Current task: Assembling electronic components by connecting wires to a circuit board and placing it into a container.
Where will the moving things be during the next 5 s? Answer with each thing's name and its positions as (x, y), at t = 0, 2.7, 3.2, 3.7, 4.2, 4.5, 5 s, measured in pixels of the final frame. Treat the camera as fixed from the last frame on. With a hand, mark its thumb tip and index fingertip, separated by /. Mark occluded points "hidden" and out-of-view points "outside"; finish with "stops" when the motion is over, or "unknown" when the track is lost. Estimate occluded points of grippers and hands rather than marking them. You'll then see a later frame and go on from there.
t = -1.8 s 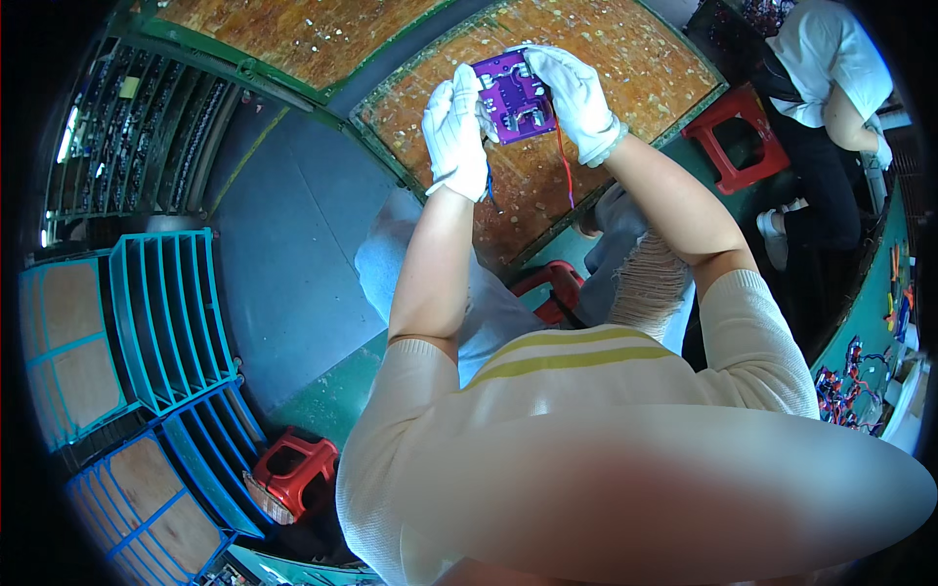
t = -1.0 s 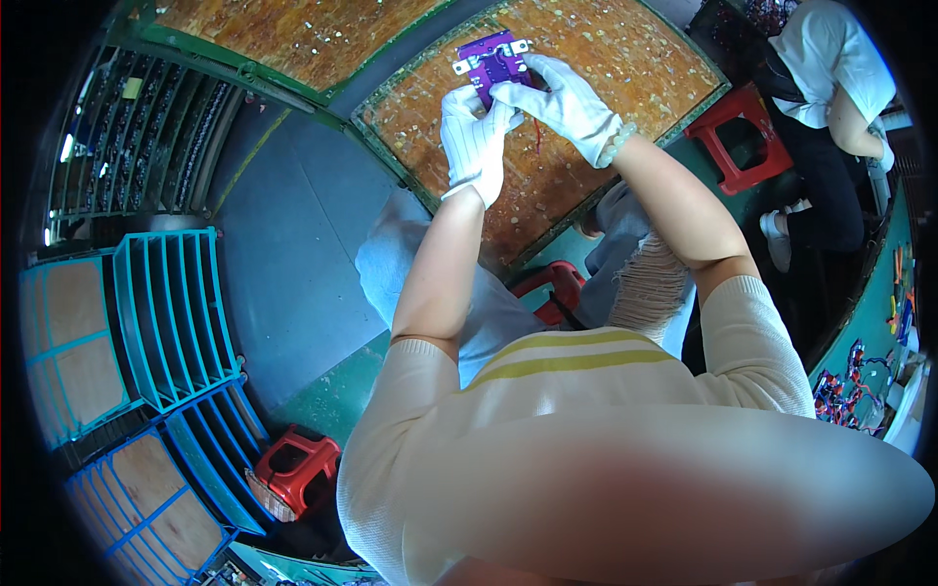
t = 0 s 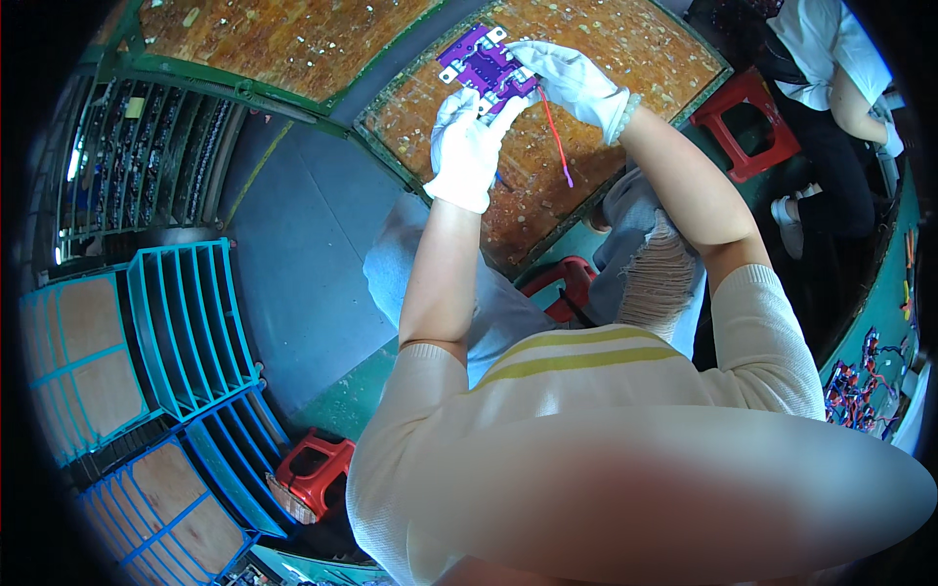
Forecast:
purple circuit board with wires: hidden (527, 139) (556, 73) (517, 72) (534, 170) (547, 178) (492, 102)
left hand: (474, 99)/(473, 91) (509, 139)/(511, 145) (566, 134)/(561, 129) (513, 118)/(543, 94) (488, 124)/(552, 134) (527, 153)/(542, 144) (404, 108)/(422, 115)
right hand: (524, 58)/(503, 51) (881, 321)/(880, 327) (553, 78)/(540, 103) (535, 95)/(537, 117) (552, 142)/(542, 138) (548, 168)/(546, 161) (587, 74)/(582, 52)

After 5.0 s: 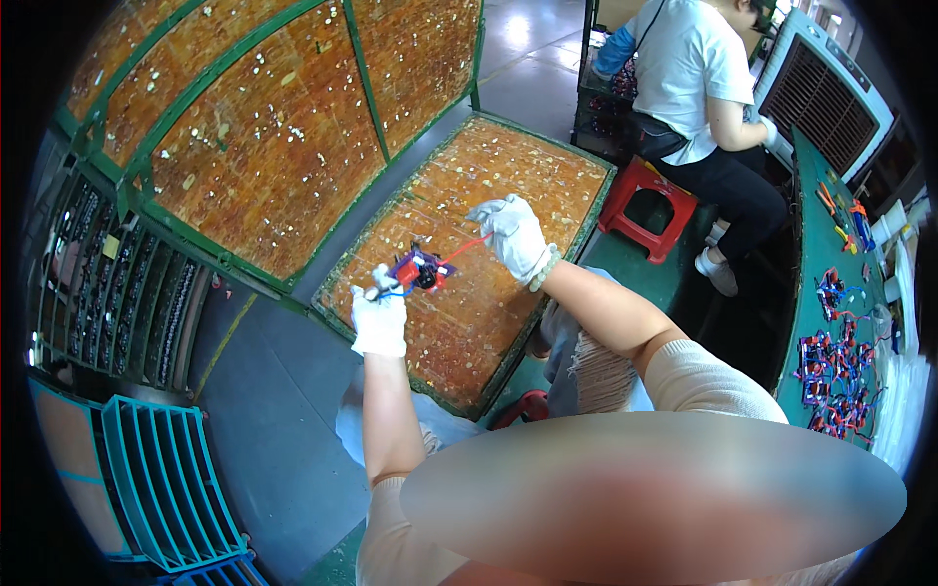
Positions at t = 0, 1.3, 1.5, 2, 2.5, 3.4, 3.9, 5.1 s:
purple circuit board with wires: (421, 270) (456, 314) (462, 322) (423, 282) (469, 311) (485, 298) (452, 270) (456, 279)
left hand: (352, 285)/(367, 289) (508, 293)/(490, 280) (464, 272)/(447, 294) (366, 269)/(372, 278) (480, 283)/(442, 275) (508, 350)/(495, 262) (439, 266)/(451, 266) (409, 258)/(439, 287)
right hand: (487, 227)/(480, 209) (450, 287)/(462, 273) (511, 175)/(505, 184) (461, 219)/(449, 219) (446, 262)/(431, 249) (491, 189)/(499, 209) (488, 199)/(485, 208) (471, 235)/(455, 235)

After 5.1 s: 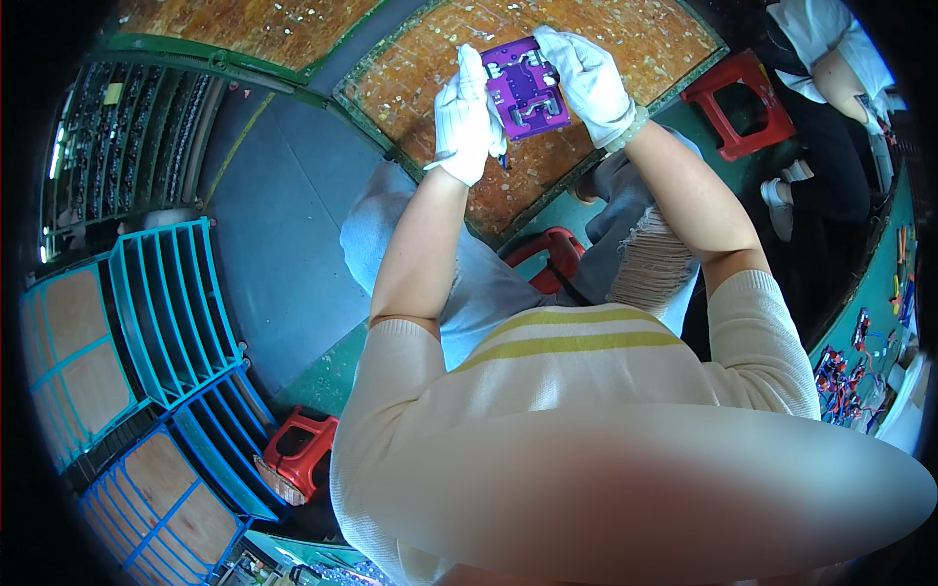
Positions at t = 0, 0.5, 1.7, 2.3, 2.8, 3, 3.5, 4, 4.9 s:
purple circuit board with wires: (523, 89) (483, 51) (441, 44) (828, 181) (871, 274) hidden hidden hidden hidden
green-framed wooden rack tray: (525, 88) (525, 88) (525, 88) (525, 88) (558, 54) (595, 54) outside (309, 20) (309, 20)
left hand: (466, 51)/(499, 94) (497, 61)/(493, 63) (426, 63)/(430, 65) (533, 223)/(521, 168) (497, 219)/(506, 168) (517, 206)/(537, 147) (275, 13)/outside (394, 40)/(348, 19) (493, 101)/(466, 102)
right hand: (557, 44)/(534, 38) (522, 67)/(535, 32) (507, 108)/(500, 114) (874, 238)/(872, 222) (856, 279)/(861, 285) (878, 285)/(885, 296) (698, 96)/(704, 74) (608, 85)/(596, 74) (601, 22)/(614, 23)

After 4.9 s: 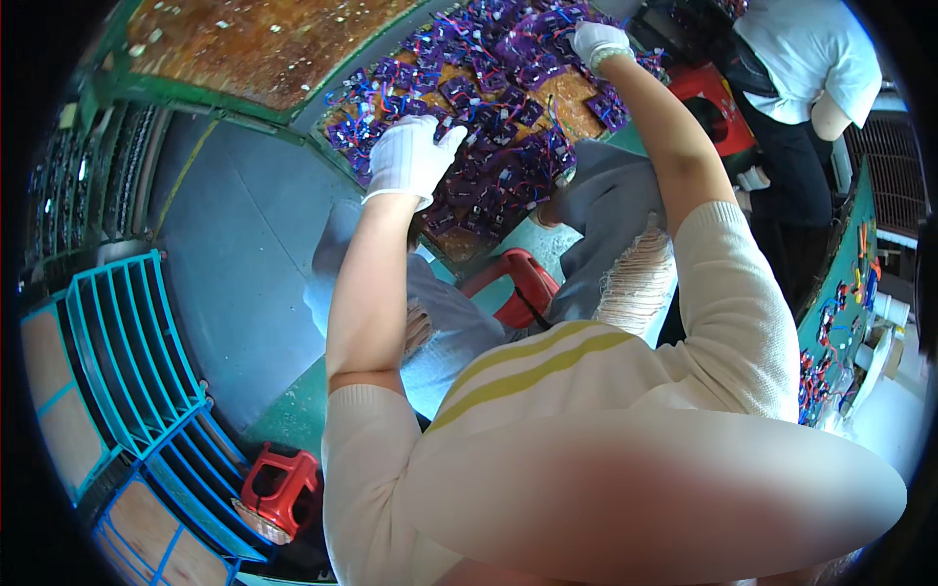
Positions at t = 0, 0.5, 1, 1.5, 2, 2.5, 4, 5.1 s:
purple circuit board with wires: hidden hidden (442, 76) (433, 87) (436, 106) (495, 187) (496, 121) (524, 195)
left hand: (462, 131)/(431, 131) (450, 113)/(419, 112) (474, 107)/(439, 64) (460, 96)/(438, 58) (444, 117)/(444, 75) (449, 125)/(538, 142) (419, 67)/(454, 77) (562, 172)/(542, 175)
right hand: (571, 39)/(585, 39) (495, 93)/(498, 84) (484, 35)/(485, 34) (565, 12)/(538, 49) (498, 96)/(498, 86) (524, 74)/(514, 45) (552, 4)/(536, 16) (547, 14)/(515, 41)

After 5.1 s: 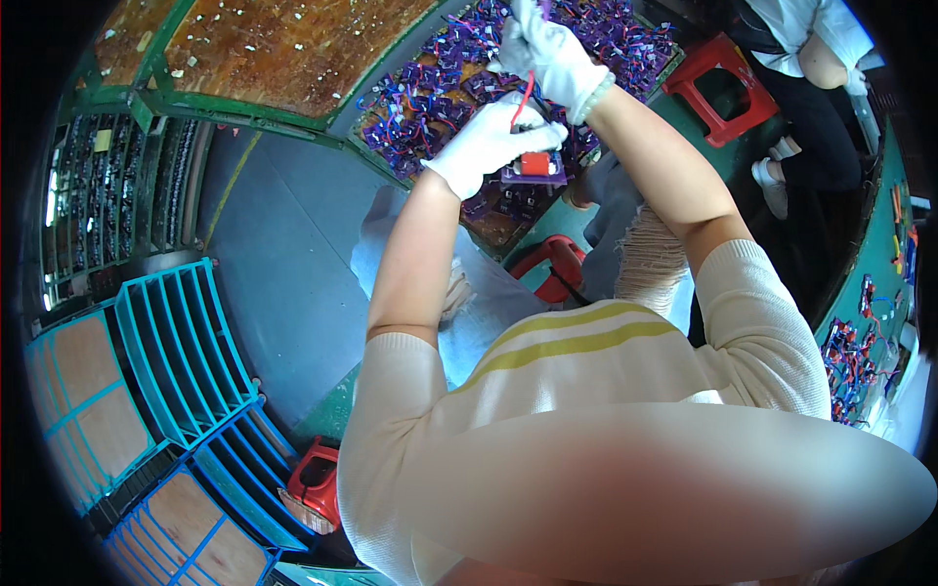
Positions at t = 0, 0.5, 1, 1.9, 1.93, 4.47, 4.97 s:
purple circuit board with wires: (533, 166) (469, 85) (476, 81) (472, 64) (467, 62) (880, 235) hidden
left hand: (565, 141)/(551, 147) (505, 103)/(513, 77) (432, 67)/(454, 73) (474, 78)/(464, 74) (469, 77)/(459, 73) (463, 100)/(480, 108) (453, 79)/(478, 81)
right hand: (526, 4)/(504, 32) (473, 71)/(480, 57) (491, 62)/(483, 49) (507, 35)/(492, 29) (502, 39)/(489, 33) (887, 237)/(890, 237) (769, 102)/(768, 92)

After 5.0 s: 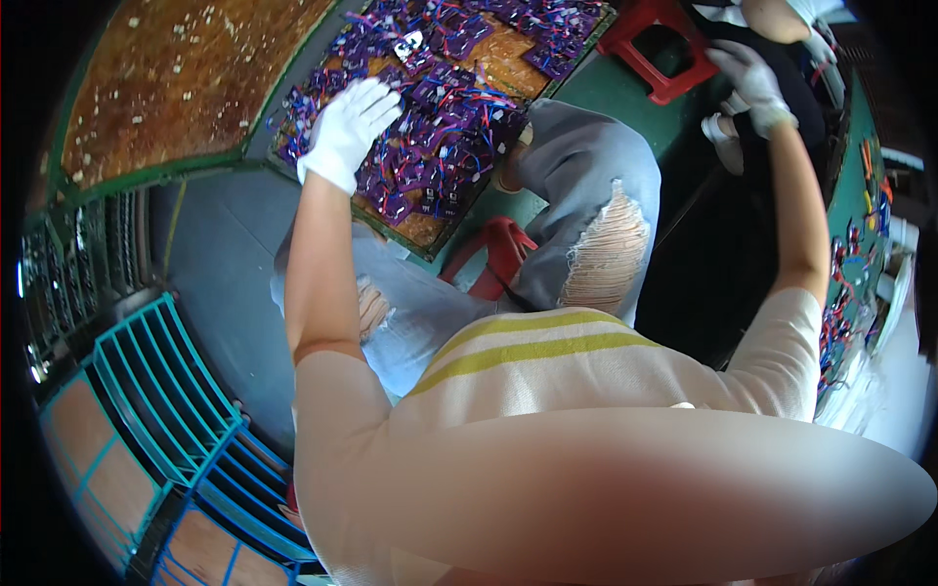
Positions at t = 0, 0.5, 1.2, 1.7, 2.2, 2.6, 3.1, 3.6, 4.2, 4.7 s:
purple circuit board with wires: hidden hidden (406, 75) (413, 134) (384, 139) (326, 119) (300, 119) (307, 110) (357, 144) (384, 129)
left hand: (353, 83)/(383, 79) (318, 95)/(342, 73) (380, 79)/(374, 57) (403, 108)/(405, 113) (377, 131)/(377, 123) (303, 108)/(300, 82) (266, 94)/(283, 80) (214, 131)/(247, 81) (262, 86)/(342, 93) (389, 86)/(393, 86)
right hand: (722, 60)/(720, 49) (502, 97)/(495, 89) (424, 59)/(422, 54) (406, 60)/(384, 56) (400, 51)/(382, 53) (411, 6)/(401, 2) (401, 3)/(404, 3) outside (356, 57)/(339, 52) (368, 87)/(331, 68)

